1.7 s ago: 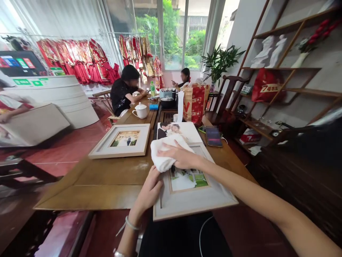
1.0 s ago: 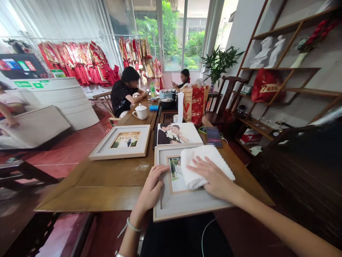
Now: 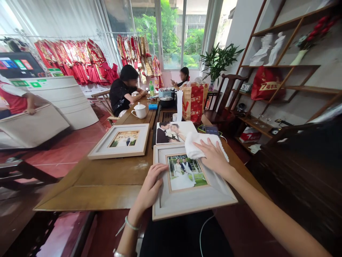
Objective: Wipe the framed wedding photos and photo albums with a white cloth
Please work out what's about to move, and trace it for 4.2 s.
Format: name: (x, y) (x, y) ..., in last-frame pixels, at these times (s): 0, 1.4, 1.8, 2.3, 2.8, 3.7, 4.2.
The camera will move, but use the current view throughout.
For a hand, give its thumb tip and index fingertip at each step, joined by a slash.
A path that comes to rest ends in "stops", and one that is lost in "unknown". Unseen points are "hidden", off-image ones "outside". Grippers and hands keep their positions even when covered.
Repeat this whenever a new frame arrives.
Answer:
white cloth: (204, 147) (207, 194) (221, 174) (192, 206) (208, 151) (211, 167) (193, 163)
left hand: (160, 179)/(170, 168) (162, 174)/(170, 167) (162, 174)/(170, 166) (163, 173)/(170, 165) (161, 180)/(172, 167) stops
right hand: (204, 157)/(194, 143) (232, 218)/(189, 200) (224, 190)/(202, 169) (205, 228)/(172, 212) (211, 161)/(197, 148) (218, 179)/(202, 164) (204, 178)/(180, 165)

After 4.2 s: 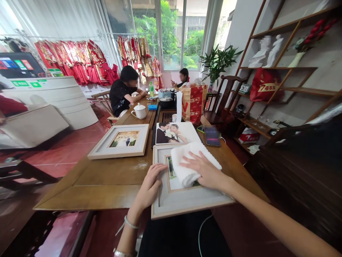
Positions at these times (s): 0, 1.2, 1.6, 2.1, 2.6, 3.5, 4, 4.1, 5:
white cloth: (192, 163) (195, 213) (192, 196) (192, 206) (198, 151) (202, 148) (190, 163) (182, 178) (206, 150)
left hand: (160, 180)/(170, 168) (160, 179)/(169, 168) (159, 171)/(168, 166) (163, 175)/(170, 166) (159, 178)/(169, 167) (159, 179)/(168, 167) (161, 173)/(167, 163) (160, 172)/(166, 162) (159, 176)/(167, 163)
right hand: (203, 177)/(179, 165) (232, 245)/(185, 226) (195, 220)/(176, 193) (198, 228)/(168, 208) (198, 162)/(183, 149) (208, 159)/(188, 151) (189, 179)/(175, 164) (184, 196)/(165, 178) (209, 161)/(195, 147)

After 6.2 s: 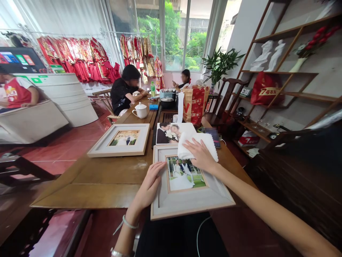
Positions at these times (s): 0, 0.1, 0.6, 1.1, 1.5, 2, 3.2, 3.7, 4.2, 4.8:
white cloth: (197, 146) (193, 153) (190, 198) (190, 157) (187, 218) (204, 152) (179, 194) (163, 155) (186, 149) (187, 198)
right hand: (195, 158)/(183, 145) (195, 169)/(178, 154) (213, 217)/(177, 205) (197, 168)/(178, 154) (201, 250)/(167, 242) (209, 165)/(191, 152) (198, 208)/(171, 203) (171, 166)/(151, 159) (193, 160)/(177, 152) (201, 220)/(169, 203)

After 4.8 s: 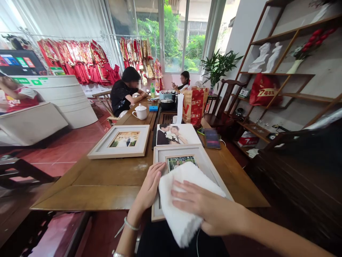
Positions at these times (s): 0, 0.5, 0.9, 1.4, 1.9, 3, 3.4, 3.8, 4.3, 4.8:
white cloth: (188, 198) (210, 155) (187, 186) (213, 161) (184, 206) (203, 208) (202, 147) (190, 185) (172, 212) (193, 159)
right hand: (202, 220)/(171, 204) (214, 168)/(198, 154) (204, 205)/(170, 191) (224, 177)/(200, 162) (205, 227)/(167, 212) (225, 235)/(184, 214) (207, 158)/(197, 145) (203, 203)/(174, 189) (185, 237)/(163, 237) (202, 171)/(182, 162)

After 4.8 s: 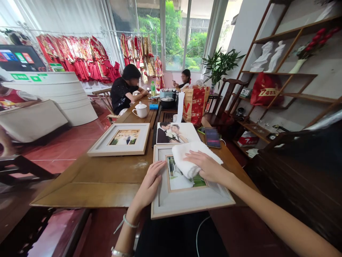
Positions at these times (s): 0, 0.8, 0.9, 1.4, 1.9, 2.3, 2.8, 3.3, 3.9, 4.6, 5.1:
white cloth: (193, 158) (196, 150) (205, 148) (189, 171) (214, 156) (187, 183) (204, 166) (193, 207) (203, 150) (191, 196) (188, 150)
right hand: (203, 170)/(182, 160) (199, 157)/(182, 154) (207, 155)/(190, 149) (197, 187)/(173, 177) (224, 166)/(203, 157) (197, 203)/(169, 189) (218, 171)/(198, 166) (207, 227)/(181, 211) (209, 162)/(193, 151) (209, 209)/(176, 200) (189, 158)/(174, 150)

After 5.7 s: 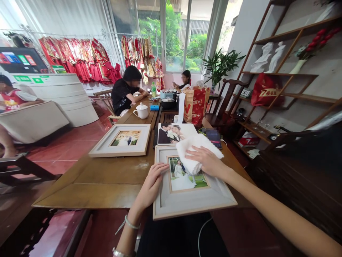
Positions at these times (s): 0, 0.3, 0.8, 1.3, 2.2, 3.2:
white cloth: (197, 153) (202, 161) (206, 189) (195, 167) (198, 167) (225, 170)
left hand: (162, 174)/(171, 166) (162, 173)/(170, 165) (163, 174)/(170, 166) (164, 174)/(171, 166) (163, 170)/(170, 162) (162, 176)/(155, 158)
right hand: (206, 164)/(185, 157) (205, 174)/(185, 163) (224, 201)/(194, 199) (203, 182)/(182, 172) (203, 185)/(183, 170) (235, 182)/(216, 171)

